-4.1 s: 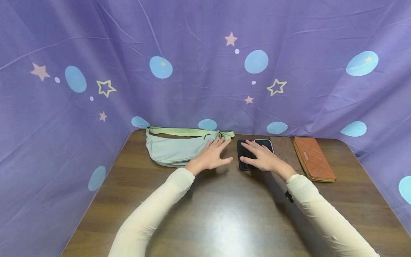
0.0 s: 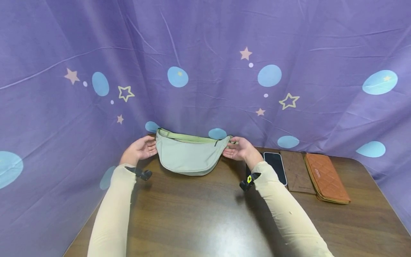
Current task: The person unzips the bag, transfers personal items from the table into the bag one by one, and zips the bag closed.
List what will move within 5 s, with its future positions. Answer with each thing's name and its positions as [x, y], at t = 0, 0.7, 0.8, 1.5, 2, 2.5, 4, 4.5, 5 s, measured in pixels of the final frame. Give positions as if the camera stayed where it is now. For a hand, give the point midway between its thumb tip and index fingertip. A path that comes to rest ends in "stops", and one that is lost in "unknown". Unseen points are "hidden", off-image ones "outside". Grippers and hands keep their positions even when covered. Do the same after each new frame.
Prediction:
light green fanny pack: [191, 153] [196, 147] [197, 147] [203, 148] [204, 148] [206, 148] stops
left hand: [152, 139] [155, 129] [156, 128] [160, 129] [159, 131] [159, 130] [149, 122] [203, 132] [224, 145]
right hand: [224, 142] [230, 133] [231, 131] [239, 131] [241, 133] [244, 137] stops

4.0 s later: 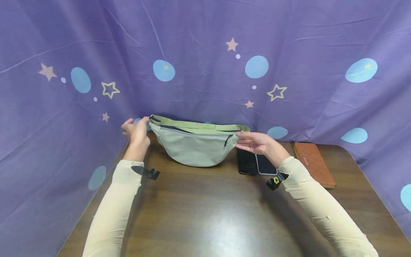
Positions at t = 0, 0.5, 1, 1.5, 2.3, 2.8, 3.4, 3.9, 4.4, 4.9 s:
left hand: [137, 119] [192, 127] [214, 139] [218, 141] [221, 141] [227, 142] [226, 141] [221, 139] [220, 139] [216, 138]

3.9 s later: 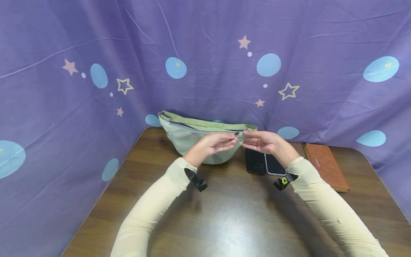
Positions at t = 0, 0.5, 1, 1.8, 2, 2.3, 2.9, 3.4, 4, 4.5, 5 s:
left hand: [230, 137] [229, 137] [225, 135] [223, 135] [222, 134] [221, 134] [218, 134] [217, 134] [217, 134] [217, 134] [211, 134]

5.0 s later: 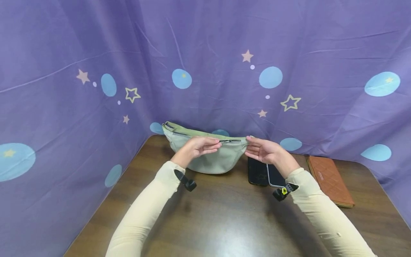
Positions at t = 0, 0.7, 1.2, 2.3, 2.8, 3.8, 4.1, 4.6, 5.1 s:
light green fanny pack: [207, 151] [207, 150] [206, 150] [214, 146] stops
left hand: [214, 142] [215, 141] [213, 139] [220, 129] [218, 129] [217, 133] [216, 133] [212, 132] [205, 131]

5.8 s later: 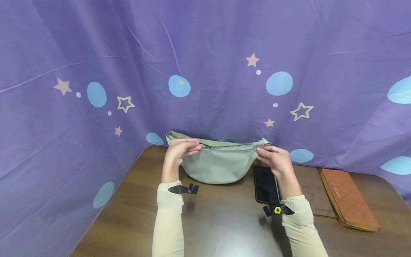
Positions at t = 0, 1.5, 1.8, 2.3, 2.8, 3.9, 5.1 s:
left hand: [195, 142] [177, 139] [172, 138] [164, 138] [161, 136] [164, 138] [171, 138]

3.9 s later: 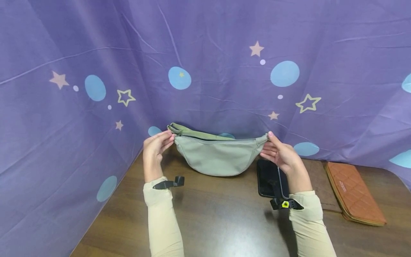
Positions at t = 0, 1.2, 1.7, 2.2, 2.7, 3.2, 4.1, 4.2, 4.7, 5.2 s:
light green fanny pack: [220, 153] [221, 153] [220, 153] [221, 154] [220, 156] [217, 156] [221, 159] [223, 159] [226, 161] [226, 162]
left hand: [165, 133] [172, 132] [195, 139] [206, 144] [203, 148] [204, 148] [212, 149] [213, 149] [216, 146] [214, 144]
right hand: [261, 139] [259, 142] [259, 141] [257, 144] [254, 156] [251, 150] [216, 148] [216, 147] [217, 147] [220, 148]

